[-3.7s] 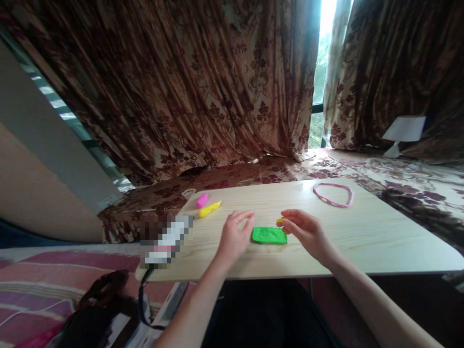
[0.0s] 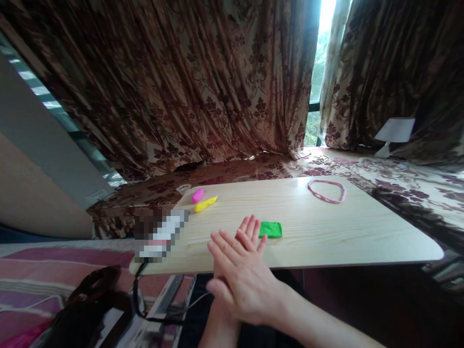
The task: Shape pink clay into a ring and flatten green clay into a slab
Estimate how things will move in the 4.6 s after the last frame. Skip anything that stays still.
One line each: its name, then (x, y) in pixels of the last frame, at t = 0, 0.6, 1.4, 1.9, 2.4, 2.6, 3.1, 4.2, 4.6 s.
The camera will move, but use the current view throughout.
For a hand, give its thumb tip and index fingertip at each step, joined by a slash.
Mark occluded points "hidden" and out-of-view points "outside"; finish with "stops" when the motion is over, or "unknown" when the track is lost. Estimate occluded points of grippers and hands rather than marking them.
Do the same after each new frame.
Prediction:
right hand: (218, 277)/(215, 240) (229, 263)/(225, 231) (229, 258)/(223, 232) (264, 226)/(253, 219) (266, 246)/(261, 241) (267, 247)/(258, 239) (267, 250)/(258, 243) (266, 239)/(260, 239) (264, 240)/(259, 240)

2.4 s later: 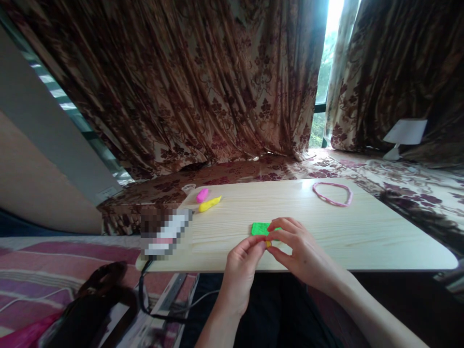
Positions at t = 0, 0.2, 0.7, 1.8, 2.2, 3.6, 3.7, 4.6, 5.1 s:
left hand: (266, 243)/(267, 235) (268, 243)/(268, 236) (266, 243)/(271, 240) (262, 241)/(264, 234) (267, 244)/(267, 231) (261, 242)/(268, 250) (261, 242)/(266, 254) (269, 246)/(270, 234) (262, 243)/(265, 237)
right hand: (270, 246)/(264, 241) (270, 248)/(262, 240) (270, 251)/(262, 244) (269, 240)/(263, 240) (267, 241)/(263, 240) (268, 248)/(258, 248) (266, 246)/(258, 251) (264, 236)/(261, 233) (265, 247)/(255, 247)

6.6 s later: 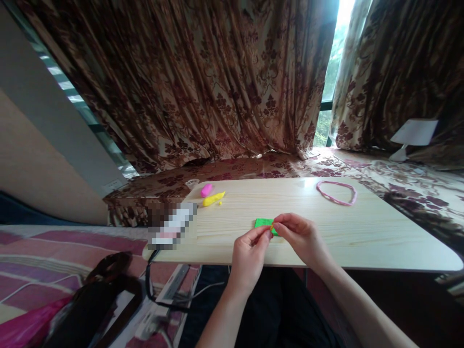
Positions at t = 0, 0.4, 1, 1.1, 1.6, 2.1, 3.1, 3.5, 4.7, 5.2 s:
small piece of yellow clay: (271, 228) (272, 229) (272, 231) hidden hidden hidden hidden hidden hidden (264, 252)
left hand: (270, 230)/(272, 224) (270, 231)/(273, 229) (271, 233)/(274, 233) (279, 238)/(282, 236) (248, 226)/(275, 215) (239, 229)/(262, 216) (239, 227)/(251, 211) (241, 228)/(255, 212) (241, 231)/(253, 214) (255, 238)/(272, 229)
right hand: (275, 224)/(272, 222) (277, 229)/(273, 226) (276, 230)/(267, 225) (275, 219)/(266, 208) (248, 245)/(246, 211) (241, 248)/(242, 214) (236, 267)/(228, 235) (242, 257)/(234, 229) (240, 264)/(231, 236) (277, 250)/(266, 238)

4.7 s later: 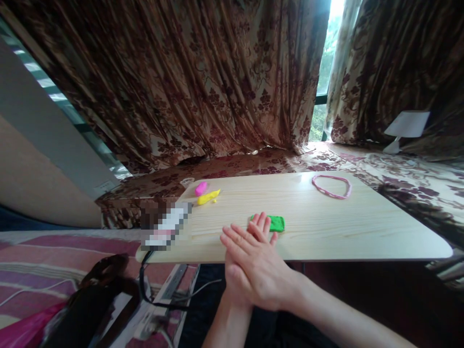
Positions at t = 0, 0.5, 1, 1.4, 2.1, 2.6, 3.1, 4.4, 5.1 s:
small piece of yellow clay: hidden (258, 251) (270, 250) (275, 254) (276, 255) (277, 257) (277, 261) (281, 265) (276, 263)
left hand: (236, 230)/(248, 212) (250, 237)/(267, 228) (258, 244)/(272, 235) (274, 257)/(276, 257) (269, 255)/(279, 248) (271, 255)/(278, 262) (273, 257)/(279, 264) (276, 261)/(283, 269) (277, 263)/(282, 271)
right hand: (235, 264)/(225, 236) (272, 248)/(261, 237) (277, 253)/(267, 249) (284, 260)/(268, 250) (282, 258)/(269, 253) (281, 262)/(268, 252) (283, 266)/(272, 258) (280, 270)/(271, 265) (286, 269)/(272, 262)

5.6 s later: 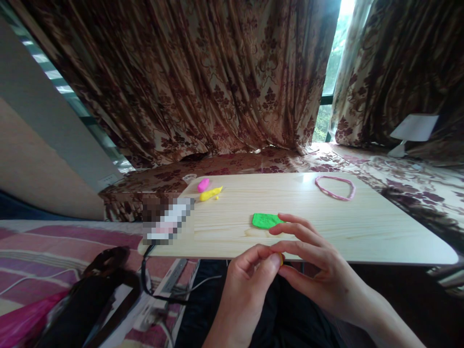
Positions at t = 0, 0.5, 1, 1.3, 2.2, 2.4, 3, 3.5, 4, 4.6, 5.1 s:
small piece of yellow clay: (281, 259) (277, 251) (281, 257) (281, 259) (282, 258) (283, 259) (283, 258) (283, 256) (281, 254) (282, 254) (278, 256)
left hand: (280, 254)/(285, 263) (278, 251)/(283, 248) (280, 256)/(283, 258) (279, 257)/(281, 262) (278, 256)/(282, 264) (277, 253)/(284, 262) (276, 251)/(288, 255) (278, 254)/(284, 254) (283, 257)/(286, 255) (284, 260)/(284, 256) (282, 260)/(284, 262)
right hand: (283, 265)/(269, 251) (284, 263)/(281, 249) (286, 261)/(277, 255) (286, 262)/(278, 258) (287, 263)/(274, 253) (286, 262)/(273, 255) (286, 261)/(276, 259) (286, 263)/(276, 251) (292, 259)/(288, 262) stops

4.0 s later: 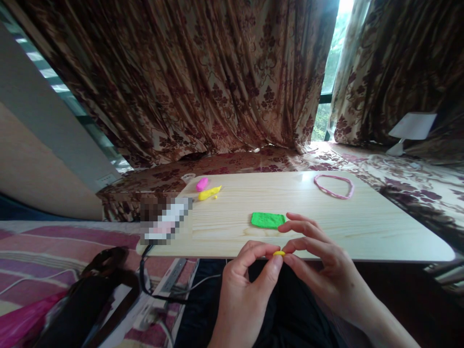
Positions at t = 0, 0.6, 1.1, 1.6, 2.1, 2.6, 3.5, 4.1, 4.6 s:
left hand: (281, 256)/(284, 255) (281, 259)/(282, 255) (280, 259)/(282, 261) (278, 254)/(286, 252) (277, 253)/(286, 254) (275, 251)/(286, 262) (280, 256)/(287, 263) (276, 254)/(280, 262) (281, 258)/(282, 263)
right hand: (290, 258)/(286, 261) (291, 258)/(287, 261) (290, 257)/(285, 260) (286, 264)/(276, 255) (286, 262)/(277, 258) (286, 263)/(275, 258) (285, 263)/(272, 257) (289, 263)/(280, 256) (293, 255)/(286, 258)

